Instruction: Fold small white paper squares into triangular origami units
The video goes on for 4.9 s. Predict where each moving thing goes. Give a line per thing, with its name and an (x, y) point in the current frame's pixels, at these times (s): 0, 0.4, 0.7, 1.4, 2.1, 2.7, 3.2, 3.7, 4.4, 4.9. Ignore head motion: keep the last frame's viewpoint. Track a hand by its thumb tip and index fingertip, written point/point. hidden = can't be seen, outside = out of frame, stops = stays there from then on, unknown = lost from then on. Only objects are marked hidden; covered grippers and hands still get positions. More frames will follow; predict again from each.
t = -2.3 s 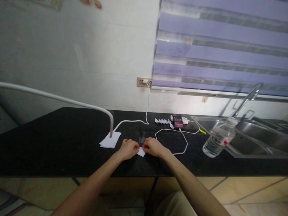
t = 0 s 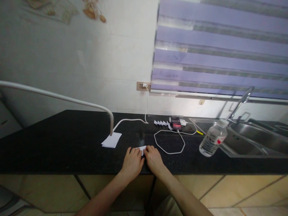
folded white paper piece: (142, 149) (141, 150) (139, 149) (137, 151) (139, 151) (138, 155) (141, 149) (143, 141) stops
left hand: (142, 157)/(143, 152) (141, 159)/(141, 154) (141, 158)/(141, 154) (139, 160)/(139, 154) (139, 160)/(138, 154) (134, 159)/(137, 156) (135, 142)/(139, 144) (140, 143)/(142, 143) (143, 144)/(144, 141) (141, 144)/(144, 141)
right hand: (146, 154)/(144, 154) (150, 153)/(147, 152) (145, 154)/(142, 153) (142, 156)/(140, 154) (145, 156)/(144, 153) (138, 168)/(139, 159) (146, 150)/(144, 150) (144, 144)/(145, 139) (145, 142)/(144, 140) (148, 144)/(145, 143)

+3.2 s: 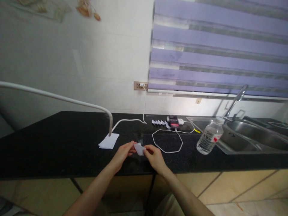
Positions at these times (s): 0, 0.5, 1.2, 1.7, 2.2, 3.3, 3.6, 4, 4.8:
folded white paper piece: (139, 149) (141, 141) stops
left hand: (133, 143)/(138, 144) (138, 143)/(140, 143) (141, 144)/(142, 141) (139, 144)/(142, 141) (140, 144)/(142, 141) stops
right hand: (144, 150)/(142, 150) (143, 144)/(143, 139) (144, 142)/(142, 140) (146, 144)/(143, 144) (146, 144)/(142, 144) (147, 144)/(142, 142) (147, 144)/(142, 141) (147, 144)/(142, 141) (145, 142)/(143, 141)

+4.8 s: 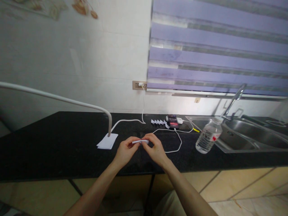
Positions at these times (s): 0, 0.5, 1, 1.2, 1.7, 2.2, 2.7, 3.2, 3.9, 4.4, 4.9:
folded white paper piece: (140, 142) (140, 142) (139, 147) stops
left hand: (140, 143)/(141, 141) (139, 142)/(140, 142) (137, 144)/(138, 145) (136, 146)/(137, 149) (135, 147)/(135, 149) (136, 149)/(138, 151) (136, 151)/(138, 150) (137, 152)/(138, 148) (136, 152)/(138, 147) (136, 151)/(134, 148) (136, 152)/(137, 149)
right hand: (144, 142)/(142, 141) (143, 142)/(141, 142) (142, 143)/(140, 147) (142, 146)/(142, 148) (144, 145)/(144, 146) (143, 145)/(145, 144) (141, 150)/(139, 149) (141, 149)/(140, 149) (142, 150)/(141, 147) (143, 150)/(143, 149) (144, 149)/(144, 148)

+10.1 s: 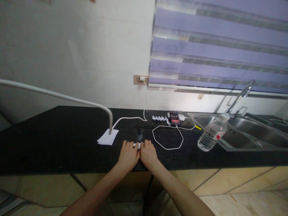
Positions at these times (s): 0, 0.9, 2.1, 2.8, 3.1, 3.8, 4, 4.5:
folded white paper piece: (139, 145) (138, 145) (139, 145) (137, 145) (138, 141) (134, 143) (135, 144) (135, 140)
left hand: (139, 150)/(139, 144) (138, 149)/(137, 145) (137, 150)/(135, 146) (130, 143)/(128, 137) (136, 142)/(136, 141) (135, 141)/(134, 141) (135, 142)/(133, 141) (137, 142)/(135, 139)
right hand: (142, 147)/(142, 144) (140, 148)/(140, 147) (145, 146)/(145, 146) (142, 146)/(139, 143) (142, 143)/(140, 143) (136, 145)/(136, 145) (135, 145)/(134, 146) (138, 144)/(136, 143)

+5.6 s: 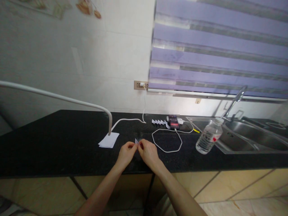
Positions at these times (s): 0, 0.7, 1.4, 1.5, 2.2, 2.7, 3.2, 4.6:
folded white paper piece: (137, 143) (136, 144) (135, 146) (135, 146) (136, 144) (135, 146) (135, 149) (135, 141)

